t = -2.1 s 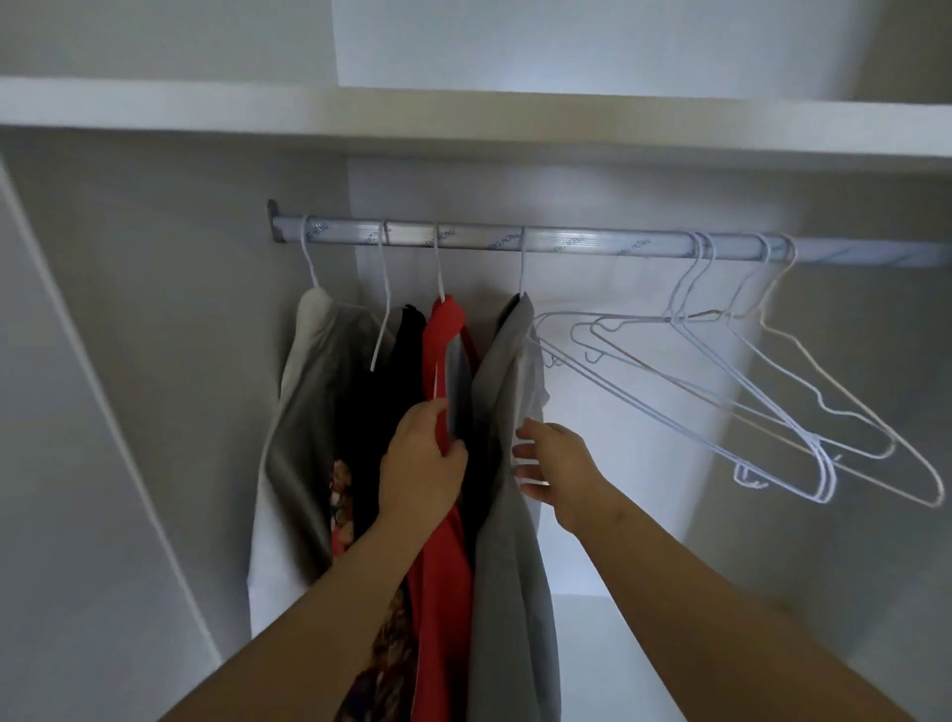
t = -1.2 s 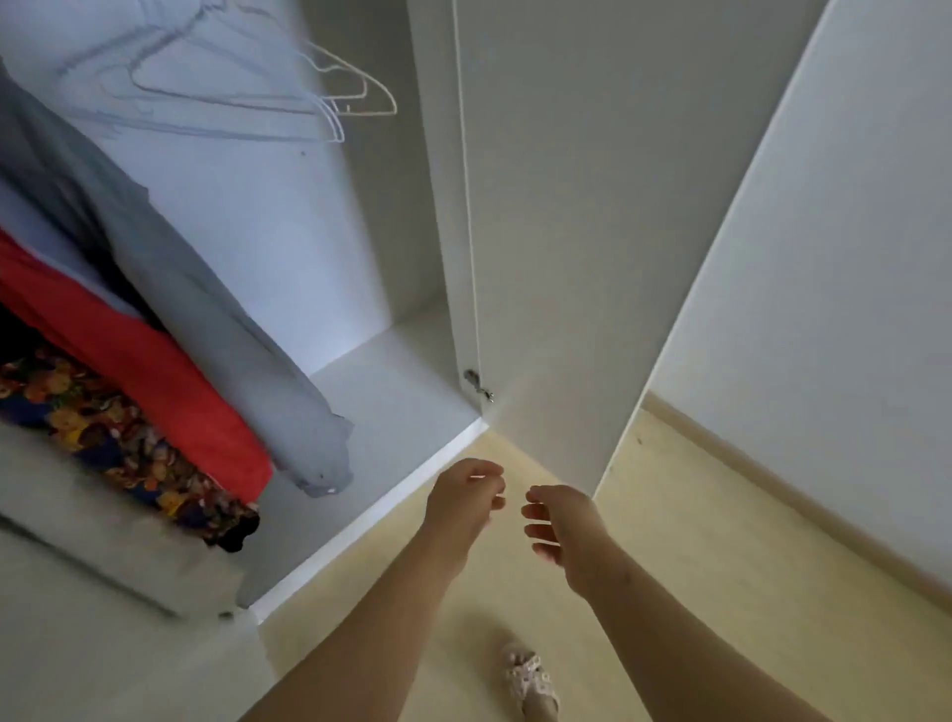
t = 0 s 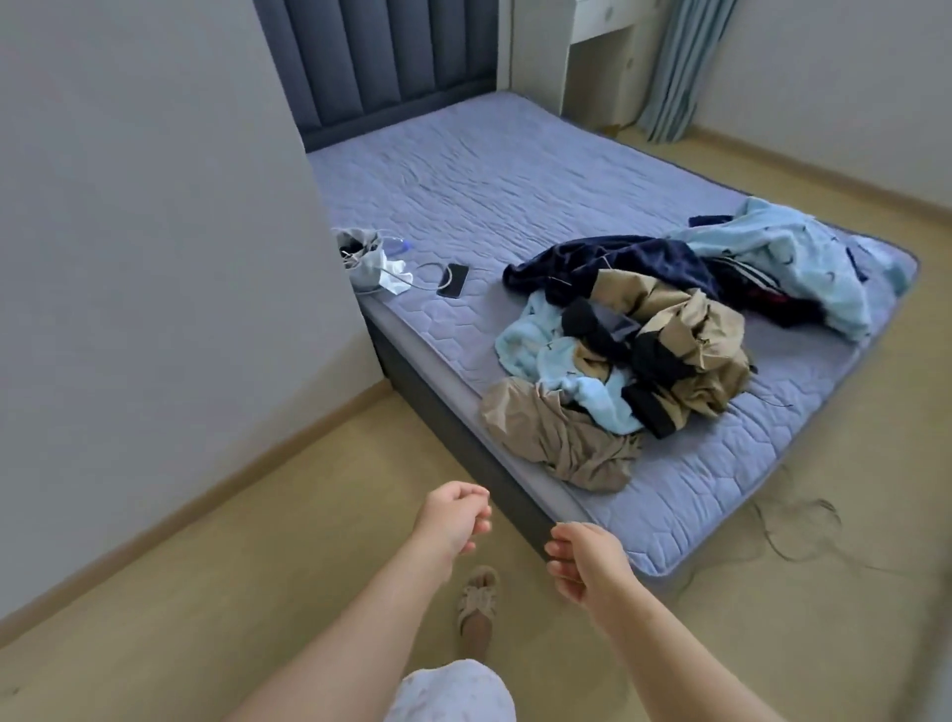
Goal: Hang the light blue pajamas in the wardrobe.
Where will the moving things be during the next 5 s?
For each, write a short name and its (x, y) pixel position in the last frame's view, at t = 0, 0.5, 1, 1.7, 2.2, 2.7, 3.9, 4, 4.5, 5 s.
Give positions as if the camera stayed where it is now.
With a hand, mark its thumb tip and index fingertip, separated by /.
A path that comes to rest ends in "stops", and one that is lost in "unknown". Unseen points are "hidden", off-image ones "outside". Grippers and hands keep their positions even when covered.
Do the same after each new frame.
light blue fleece pajama top: (558, 362) (558, 362) (558, 362) (579, 305) (631, 166) (535, 215) outside outside outside outside
left hand: (478, 499)/(490, 495) (542, 354)/(554, 354) (553, 384)/(554, 383) (548, 335)/(552, 337) (607, 64)/(632, 83) (510, 109)/(521, 99) unknown
right hand: (554, 539)/(555, 540) (595, 391)/(599, 383) (596, 397)/(602, 391) (634, 297)/(630, 296) (683, 30)/(685, 28) (572, 88)/(578, 90) outside outside unknown

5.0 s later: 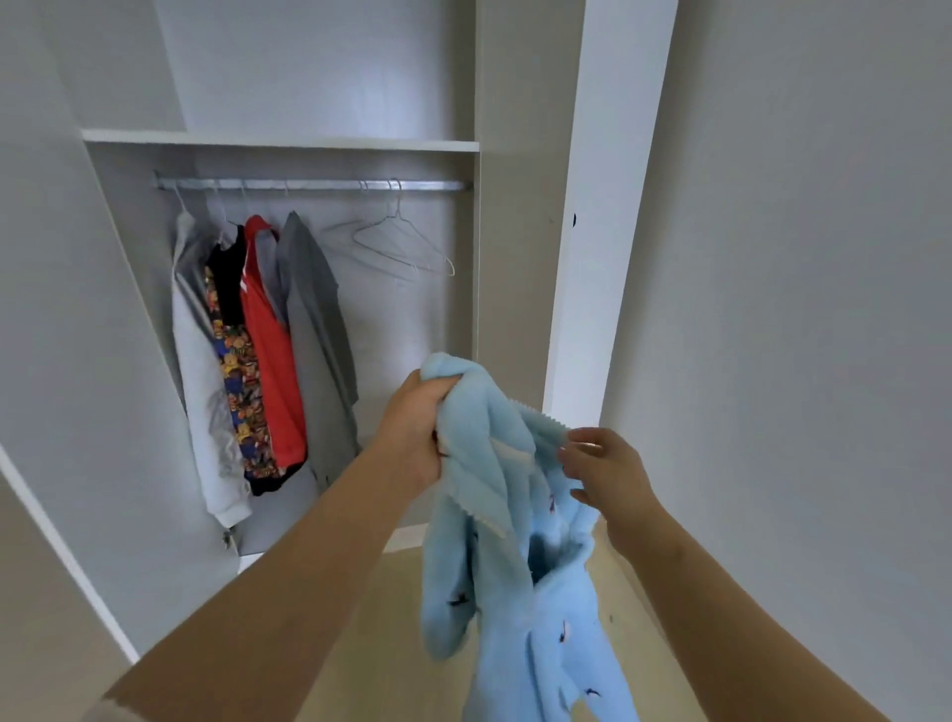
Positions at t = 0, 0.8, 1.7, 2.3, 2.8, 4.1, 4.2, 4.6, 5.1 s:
light blue fleece pajama top: (513, 543) (314, 442) (285, 346) (317, 293) (328, 287) (314, 294) (315, 297) (318, 307) (308, 314)
white clothes hanger: hidden (367, 246) (367, 246) (367, 246) (361, 240) (334, 232) (337, 238) (363, 281) (369, 299)
left hand: (465, 373)/(475, 379) (251, 342)/(232, 307) (248, 280)/(252, 273) (283, 237)/(285, 237) (300, 241)/(303, 240) (282, 248)/(285, 250) (284, 249)/(285, 250) (285, 265)/(287, 261) (282, 281)/(282, 270)
right hand: (555, 452)/(558, 437) (347, 361)/(336, 358) (323, 314)/(328, 303) (363, 255)/(360, 254) (386, 250)/(376, 233) (342, 239)/(342, 244) (346, 253)/(354, 257) (356, 291)/(370, 288) (361, 270)/(367, 282)

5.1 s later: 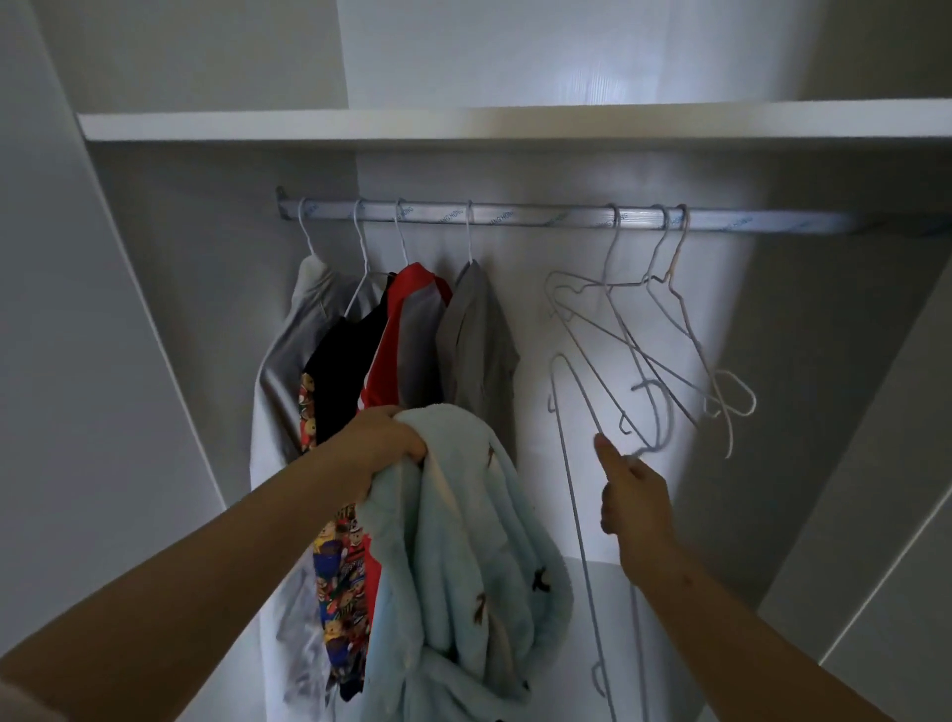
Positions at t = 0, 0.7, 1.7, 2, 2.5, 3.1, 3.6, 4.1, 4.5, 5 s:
light blue fleece pajama top: (461, 566) (351, 563) (397, 546) (388, 546) (361, 509) (302, 511) (304, 517) (326, 530) (333, 539) (349, 538)
white clothes hanger: (607, 514) (555, 546) (520, 497) (508, 470) (458, 373) (307, 370) (312, 389) (311, 401) (323, 410) (364, 421)
left hand: (420, 451)/(427, 422) (331, 419)/(334, 421) (467, 455)/(463, 408) (452, 413)/(457, 372) (376, 315)/(382, 274) (224, 333)/(239, 299) (229, 350)/(236, 330) (248, 388)/(252, 379) (257, 393)/(270, 383) (308, 392)/(316, 353)
right hand: (598, 437)/(611, 481) (569, 472)/(600, 527) (512, 418)/(525, 459) (524, 379)/(534, 398) (481, 488)/(481, 505) (516, 431)/(505, 428) (543, 378)/(499, 413) (529, 383)/(516, 400) (530, 424)/(536, 424) (467, 393)/(460, 402)

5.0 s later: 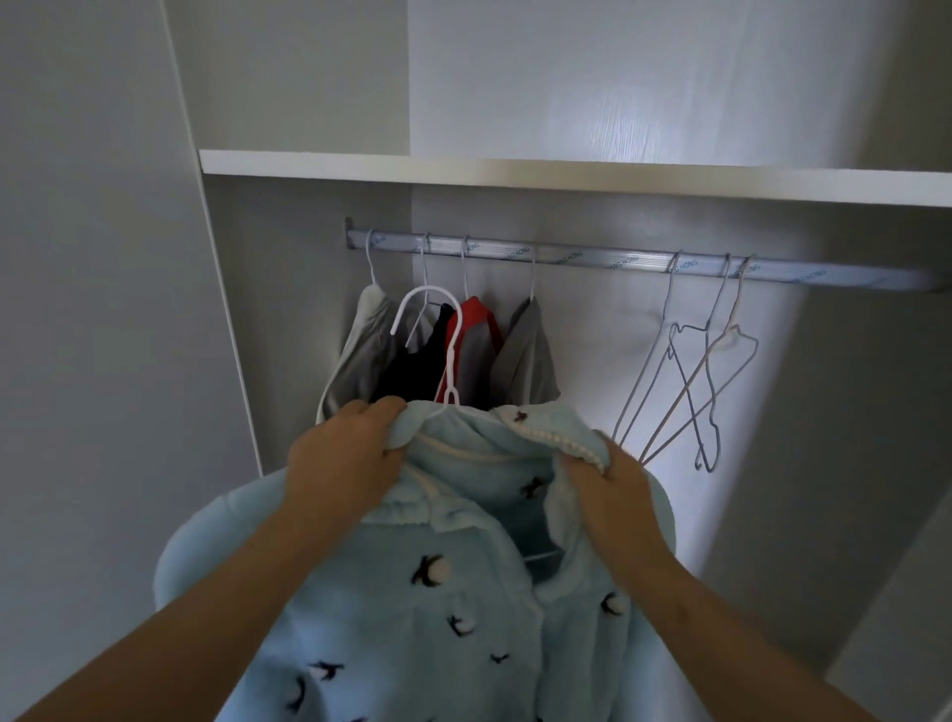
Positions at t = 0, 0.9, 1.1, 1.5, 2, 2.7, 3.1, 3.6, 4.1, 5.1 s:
light blue fleece pajama top: (439, 588) (440, 564) (475, 572) (529, 590) (579, 610) (728, 694) (674, 628) (605, 548) (593, 484) (536, 427)
white clothes hanger: (446, 462) (464, 448) (500, 463) (541, 486) (605, 506) (719, 573) (661, 515) (612, 438) (608, 387) (551, 310)
gray shirt: (525, 360) (525, 360) (525, 360) (525, 360) (525, 360) (525, 360) (559, 485) (545, 452) (513, 421) (486, 413)
left hand: (394, 429)/(401, 389) (400, 423)/(417, 391) (438, 441)/(469, 409) (468, 468)/(480, 440) (557, 440)/(528, 478) (599, 497)/(608, 509) (552, 440)/(560, 404) (501, 432)/(505, 430) (489, 386)/(504, 356) (512, 368)/(506, 363)
right hand: (560, 440)/(558, 450) (585, 492)/(570, 461) (539, 461)/(560, 485) (572, 467)/(607, 495) (628, 490)/(672, 518) (746, 595)/(753, 611) (659, 555)/(647, 567) (585, 478)/(580, 475) (600, 436)/(603, 442) (551, 371)/(556, 362)

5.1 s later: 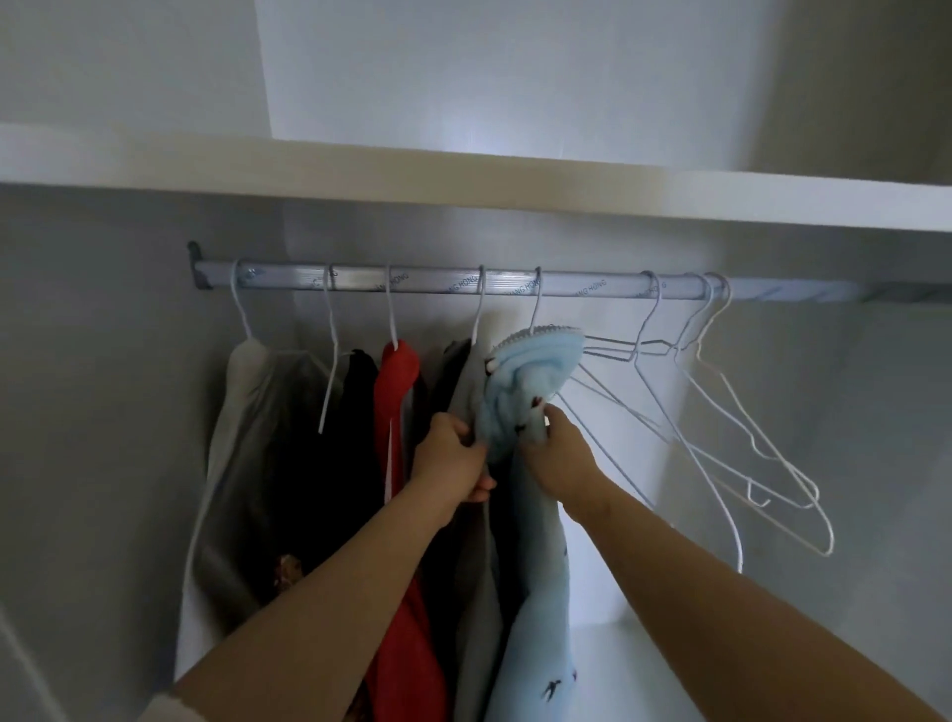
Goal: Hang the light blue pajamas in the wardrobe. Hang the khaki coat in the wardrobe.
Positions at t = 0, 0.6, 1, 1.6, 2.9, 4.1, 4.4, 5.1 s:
light blue fleece pajama top: (531, 521) (580, 590) (580, 590) hidden hidden hidden hidden hidden
white clothes hanger: (533, 365) (557, 376) hidden hidden hidden hidden hidden hidden
gray shirt: (473, 529) (502, 557) hidden hidden hidden hidden hidden hidden
left hand: (478, 439)/(470, 435) (722, 585)/(738, 584) unknown
right hand: (528, 436)/(527, 420) (771, 644)/(761, 649) unknown

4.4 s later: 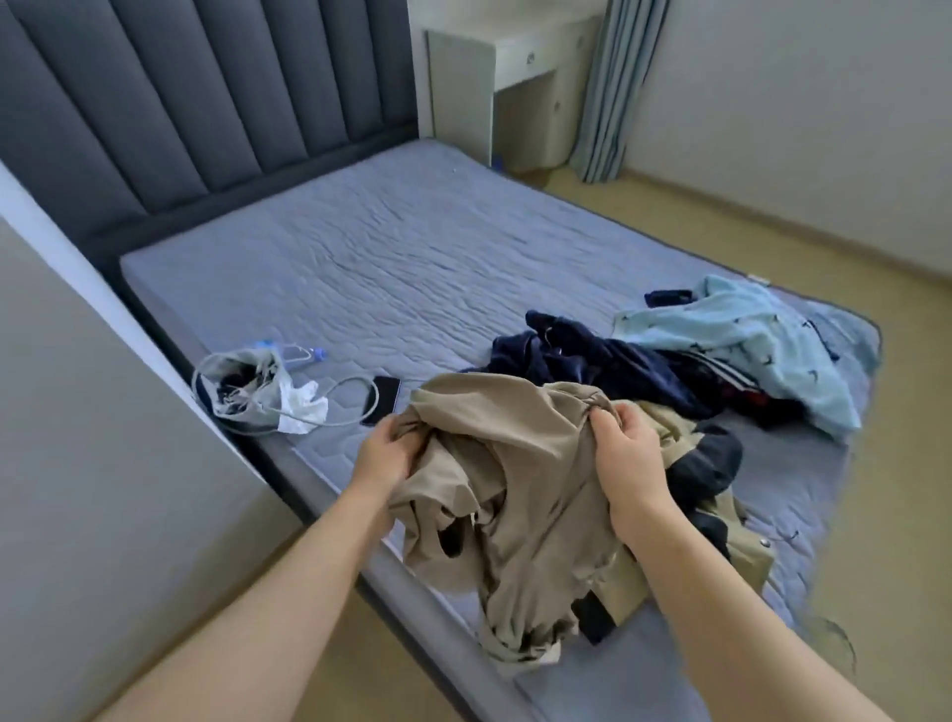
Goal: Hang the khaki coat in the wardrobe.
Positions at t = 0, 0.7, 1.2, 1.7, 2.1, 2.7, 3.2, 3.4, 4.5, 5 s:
khaki coat: (509, 506) (497, 452) (457, 517) (515, 479) (431, 492) (504, 498) (503, 498) (492, 493) (454, 447) (461, 468)
left hand: (420, 430)/(428, 426) (391, 305)/(404, 255) (421, 351)/(431, 324) (448, 348)/(465, 366) (430, 259)/(466, 266) (417, 344)/(418, 340) (577, 476)/(556, 419) (473, 352)/(481, 359) (315, 254)/(330, 261) (457, 299)/(458, 273)
right hand: (594, 405)/(583, 416) (578, 362)/(573, 340) (499, 398)/(499, 416) (576, 309)/(552, 314) (446, 411)/(448, 383) (542, 299)/(521, 291) (584, 262)/(574, 233) (596, 276)/(593, 244) (620, 308)/(617, 291) (557, 304)/(559, 310)

